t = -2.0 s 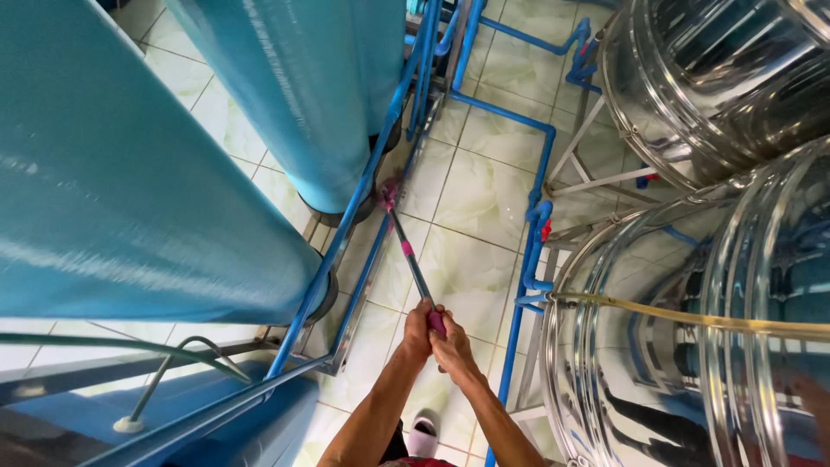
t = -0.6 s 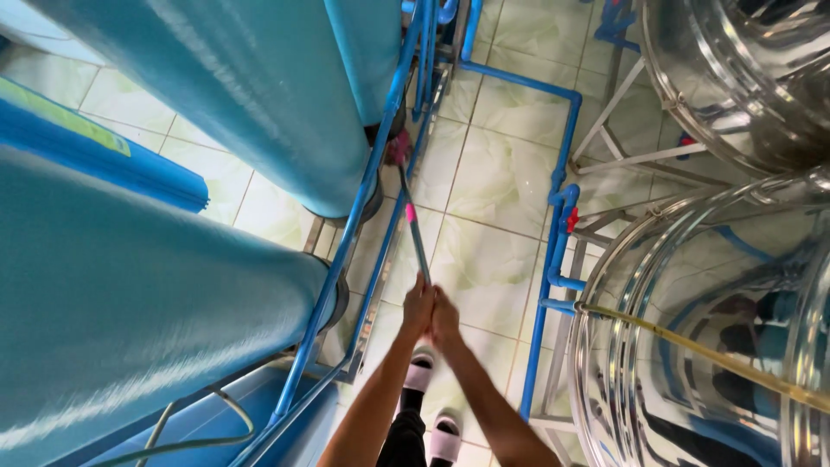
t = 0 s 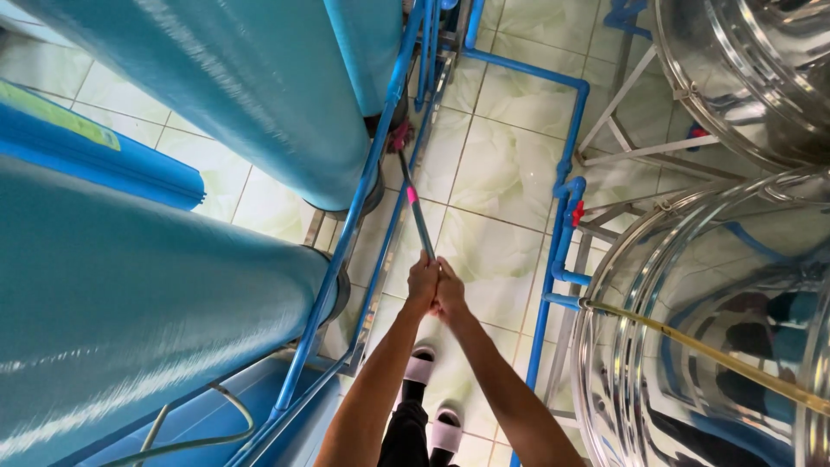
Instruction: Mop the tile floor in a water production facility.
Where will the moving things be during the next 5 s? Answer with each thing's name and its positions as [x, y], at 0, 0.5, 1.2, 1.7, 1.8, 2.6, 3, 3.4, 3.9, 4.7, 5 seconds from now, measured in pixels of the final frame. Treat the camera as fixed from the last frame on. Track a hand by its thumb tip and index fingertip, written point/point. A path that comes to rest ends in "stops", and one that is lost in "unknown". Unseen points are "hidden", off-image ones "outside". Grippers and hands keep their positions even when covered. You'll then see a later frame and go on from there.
pink spin mop: [412, 196] [416, 207] [412, 238] [412, 227] [414, 246] [408, 238] [397, 277] [394, 270] [382, 303] [391, 300] [411, 322]
left hand: [435, 260]/[434, 256] [445, 286]/[435, 276] [457, 318]/[444, 305] [468, 294]/[451, 291] [472, 319]/[455, 308] [465, 305]/[440, 294] [443, 303]/[462, 314] [435, 281]/[409, 282] [433, 293]/[426, 299] [432, 294]/[435, 299] [471, 285]/[475, 292]
right hand: [441, 269]/[436, 257] [448, 291]/[443, 281] [465, 315]/[450, 317] [473, 301]/[465, 301] [479, 323]/[466, 316] [467, 307]/[458, 311] [471, 364]/[463, 328] [458, 339]/[454, 328] [465, 336]/[455, 333] [456, 386]/[449, 371] [530, 384]/[512, 367]

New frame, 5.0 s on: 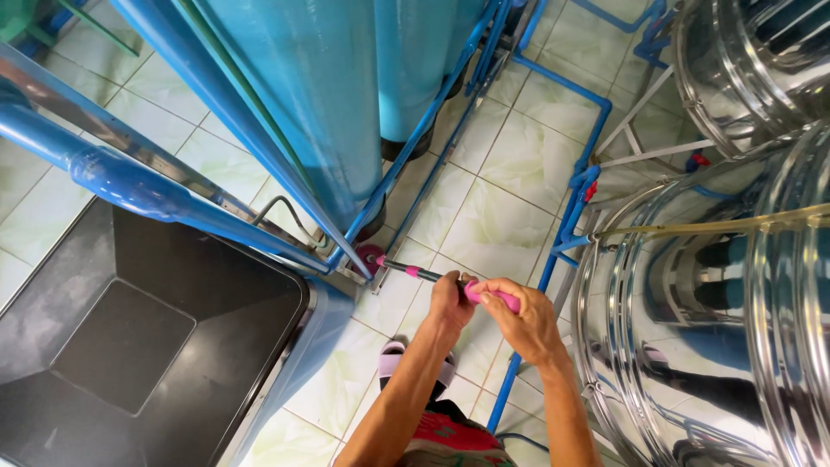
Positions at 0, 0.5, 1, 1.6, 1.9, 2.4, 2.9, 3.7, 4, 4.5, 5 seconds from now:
pink spin mop: [414, 271] [436, 249] [422, 255] [392, 262] [370, 273] [348, 288] [339, 286] [502, 296] [521, 361] [519, 368] [530, 307]
left hand: [460, 271]/[461, 276] [477, 265]/[481, 272] [463, 283]/[463, 289] [421, 273]/[418, 281] [388, 292]/[385, 300] [358, 327]/[365, 320] [337, 335]/[356, 317] [499, 334]/[493, 346] [527, 375]/[524, 387] [525, 416]/[522, 426] [524, 343]/[516, 344]
right hand: [482, 295]/[475, 289] [491, 303]/[489, 295] [467, 327]/[463, 321] [411, 329]/[411, 316] [371, 367]/[371, 352] [326, 405]/[316, 404] [303, 394]/[314, 368] [489, 411]/[490, 374] [530, 417]/[534, 399] [534, 460]/[520, 448] [526, 362]/[523, 362]

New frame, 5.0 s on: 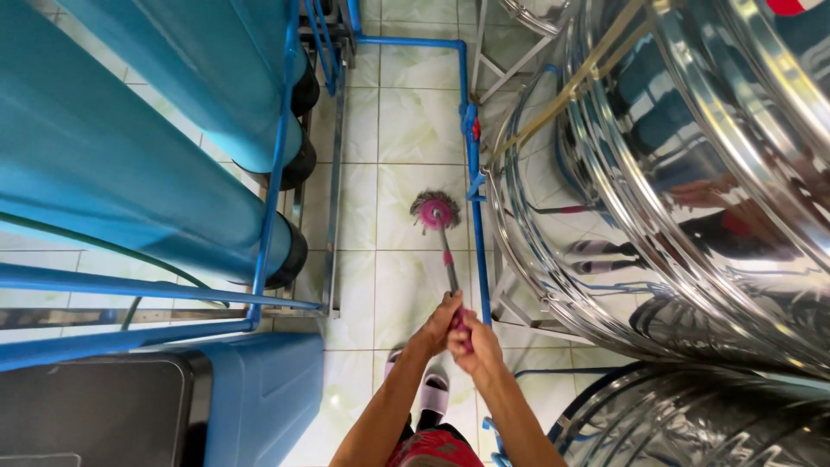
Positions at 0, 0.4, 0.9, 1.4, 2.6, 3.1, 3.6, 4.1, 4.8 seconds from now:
pink spin mop: [449, 259] [459, 209] [469, 305] outside outside outside outside outside outside
left hand: [458, 295]/[455, 299] [445, 285]/[442, 283] [479, 379]/[468, 363] outside outside outside outside outside outside
right hand: [465, 313]/[463, 314] [477, 265]/[477, 260] [484, 389]/[479, 381] outside outside outside outside outside outside

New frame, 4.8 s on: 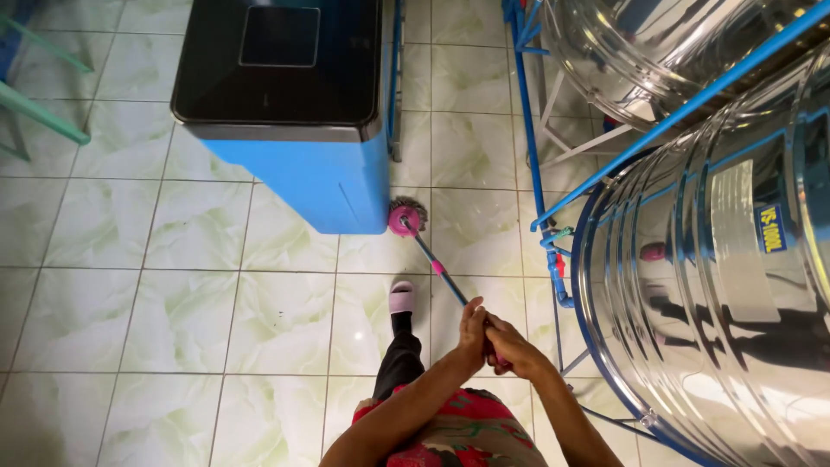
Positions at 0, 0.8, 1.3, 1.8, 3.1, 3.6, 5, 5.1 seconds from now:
pink spin mop: [438, 269] [444, 226] [456, 221] [473, 295] [468, 289] [455, 303] [398, 298] [395, 292]
left hand: [480, 310]/[482, 301] [464, 253]/[469, 254] [487, 265]/[487, 269] [510, 342]/[516, 346] [509, 314]/[518, 322] [487, 337]/[495, 341] [430, 327]/[439, 329] [429, 326]/[437, 329]
right hand: [486, 325]/[474, 316] [474, 282]/[486, 247] [495, 285]/[486, 263] [514, 376]/[515, 338] [522, 347]/[511, 327] [515, 386]/[501, 348] [447, 370]/[445, 353] [442, 367]/[437, 342]

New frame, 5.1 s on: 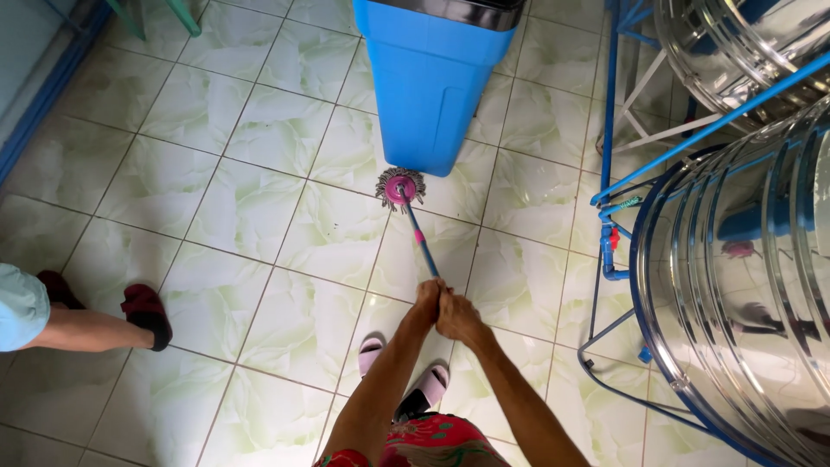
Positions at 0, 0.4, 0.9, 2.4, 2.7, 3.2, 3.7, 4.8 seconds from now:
pink spin mop: [420, 237] [419, 258] [404, 206] [389, 69] [409, 64] [423, 50] [428, 102] [534, 163]
left hand: [438, 284]/[446, 289] [445, 306]/[454, 313] [431, 247]/[440, 257] [399, 115]/[406, 126] [420, 108]/[423, 115] [429, 113]/[425, 113] [416, 173]/[413, 166] [487, 192]/[495, 186]
right hand: [444, 317]/[446, 294] [461, 348]/[457, 311] [435, 265]/[438, 243] [388, 117]/[387, 107] [408, 107]/[410, 96] [426, 96]/[428, 90] [403, 160]/[414, 159] [480, 179]/[491, 185]

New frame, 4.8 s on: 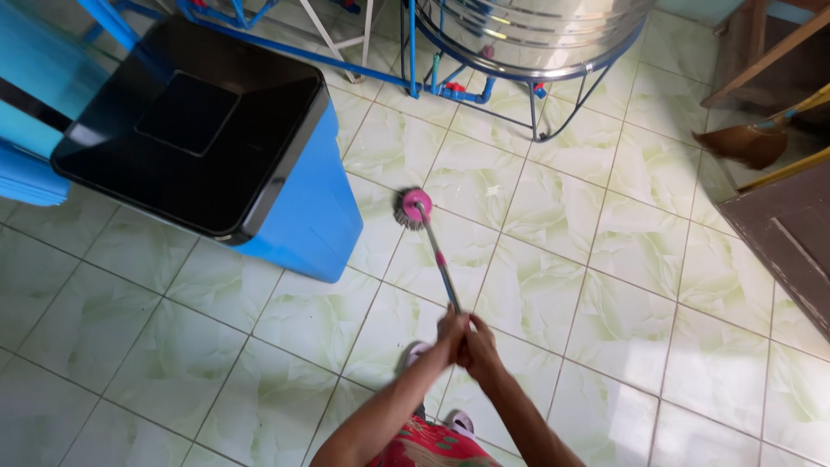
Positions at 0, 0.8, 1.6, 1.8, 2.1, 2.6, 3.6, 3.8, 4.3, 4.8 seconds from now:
pink spin mop: [441, 261] [471, 238] [506, 255] [522, 221] [525, 181] [505, 182] [486, 140] [486, 126] [509, 176] [514, 153]
left hand: [466, 313]/[451, 301] [470, 290]/[468, 284] [489, 303]/[490, 300] [516, 272]/[515, 276] [509, 235]/[504, 230] [510, 236]/[513, 240] [498, 189]/[502, 199] [493, 171]/[497, 178] [516, 227]/[506, 225] [512, 203]/[505, 202]
right hand: [465, 323]/[466, 311] [457, 304]/[468, 291] [479, 307]/[496, 303] [503, 273]/[516, 276] [506, 238]/[518, 232] [516, 228]/[514, 227] [508, 174]/[504, 174] [500, 161]/[497, 161] [524, 225]/[520, 222] [521, 192]/[517, 190]

